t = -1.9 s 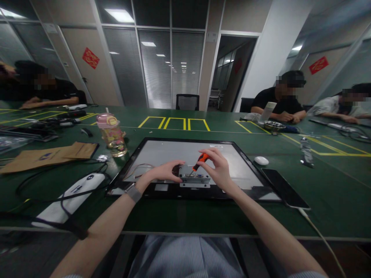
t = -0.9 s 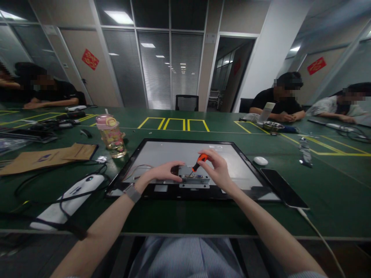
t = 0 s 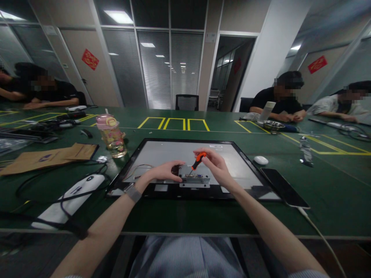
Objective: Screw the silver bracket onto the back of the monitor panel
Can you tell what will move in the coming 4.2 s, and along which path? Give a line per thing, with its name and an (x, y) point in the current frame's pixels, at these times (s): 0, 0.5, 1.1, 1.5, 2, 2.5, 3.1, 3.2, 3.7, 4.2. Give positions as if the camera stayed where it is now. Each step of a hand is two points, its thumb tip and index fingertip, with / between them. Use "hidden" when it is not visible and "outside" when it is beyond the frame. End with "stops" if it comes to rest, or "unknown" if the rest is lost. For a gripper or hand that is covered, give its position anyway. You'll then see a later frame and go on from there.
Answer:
right hand: (203, 159)/(199, 153) (202, 159)/(199, 153) (202, 159)/(198, 148) (201, 160)/(199, 149) (200, 162)/(199, 148) (200, 162)/(198, 150) (198, 164)/(197, 152) stops

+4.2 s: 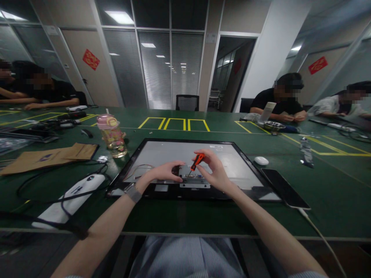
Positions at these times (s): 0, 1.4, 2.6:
orange and black screwdriver: (195, 164) (197, 165) (206, 159)
right hand: (197, 166)/(196, 153) (196, 167)/(199, 151) (208, 155)/(212, 141)

